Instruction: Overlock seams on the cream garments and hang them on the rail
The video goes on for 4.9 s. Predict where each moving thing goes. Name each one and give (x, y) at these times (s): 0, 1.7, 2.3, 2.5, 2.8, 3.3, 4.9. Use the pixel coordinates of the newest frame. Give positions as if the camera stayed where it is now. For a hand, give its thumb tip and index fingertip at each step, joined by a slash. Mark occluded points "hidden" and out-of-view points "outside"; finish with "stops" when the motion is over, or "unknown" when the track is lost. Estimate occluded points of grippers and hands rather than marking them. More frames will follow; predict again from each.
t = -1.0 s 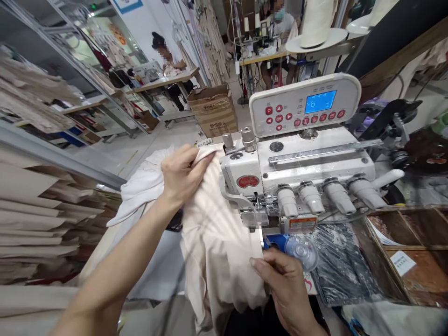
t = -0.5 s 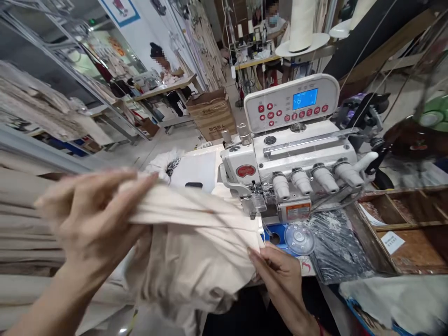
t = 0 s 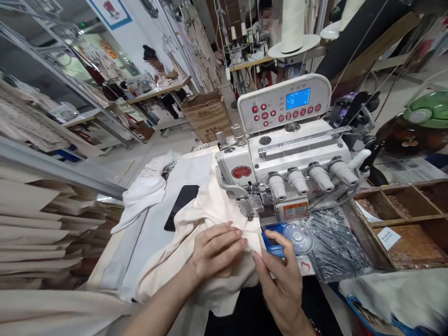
cream garment: (203, 243) (192, 254) (184, 247) (187, 253) (185, 271) (182, 283) (186, 294)
left hand: (235, 245)/(245, 239) (216, 221)/(221, 221) (248, 257)/(235, 281) (241, 274)/(237, 294) (223, 310)/(222, 310) (204, 296)/(230, 308) outside
right hand: (257, 254)/(248, 258) (245, 273)/(251, 293) (248, 280)/(243, 288) (251, 312)/(239, 313) outside/(256, 314) outside outside

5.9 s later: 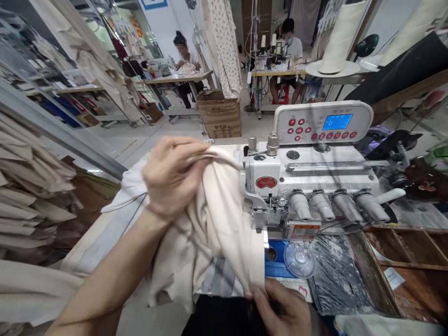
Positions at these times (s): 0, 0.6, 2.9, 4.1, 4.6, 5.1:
cream garment: (206, 229) (183, 231) (156, 269) (162, 256) (156, 261) (171, 255)
left hand: (212, 171)/(213, 162) (251, 235)/(252, 231) unknown
right hand: (252, 278)/(247, 281) (253, 257)/(253, 246) (225, 237)/(234, 231) outside/(216, 333) (240, 313)/(226, 304) (248, 270)/(246, 276)

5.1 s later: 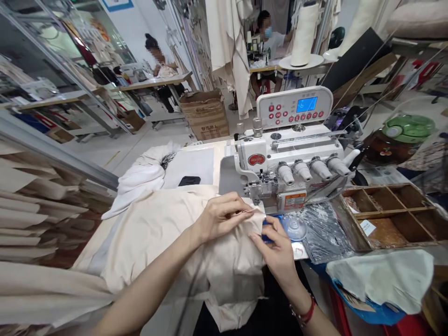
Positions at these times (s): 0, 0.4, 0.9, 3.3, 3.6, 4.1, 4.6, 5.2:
small white label: hidden hidden hidden (228, 246) (242, 254) (247, 260) (250, 261) (251, 266)
left hand: (250, 213)/(254, 214) (245, 211)/(247, 201) (247, 209)/(238, 205) (222, 263)/(234, 256) (236, 268)/(240, 261) (243, 261)/(249, 258) (254, 274)/(254, 259) (253, 266)/(252, 267)
right hand: (252, 235)/(252, 240) (243, 246)/(260, 265) (242, 244)/(260, 268) (256, 275)/(242, 265) (254, 262)/(240, 260) (254, 265)/(248, 274) (256, 262)/(250, 272) (254, 262)/(256, 266)

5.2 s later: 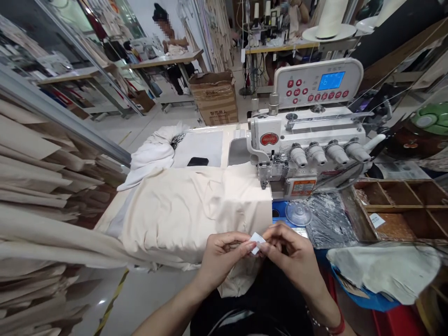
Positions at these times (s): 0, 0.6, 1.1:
small white label: (256, 243) (265, 192) (264, 190)
left hand: (259, 242)/(257, 244) (260, 191)/(259, 195) (262, 187)/(255, 184)
right hand: (260, 239)/(261, 243) (274, 200)/(271, 208) (283, 202)/(265, 193)

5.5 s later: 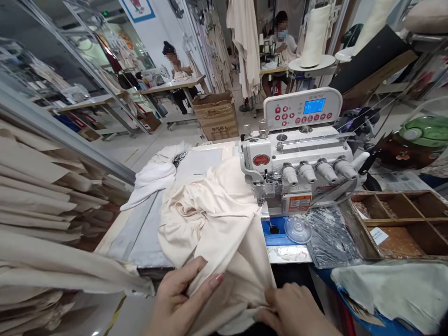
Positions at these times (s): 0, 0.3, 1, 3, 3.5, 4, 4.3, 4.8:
cream garment: (214, 233) (212, 224) (211, 212) (216, 224) (220, 224) (219, 197) (212, 202) (208, 196)
right hand: (255, 300)/(266, 302) (260, 263)/(258, 267) (256, 230)/(270, 257) (257, 255)/(277, 282) (262, 272)/(257, 254) (262, 243)/(265, 229) (263, 222)/(271, 211) (264, 214)/(263, 210)

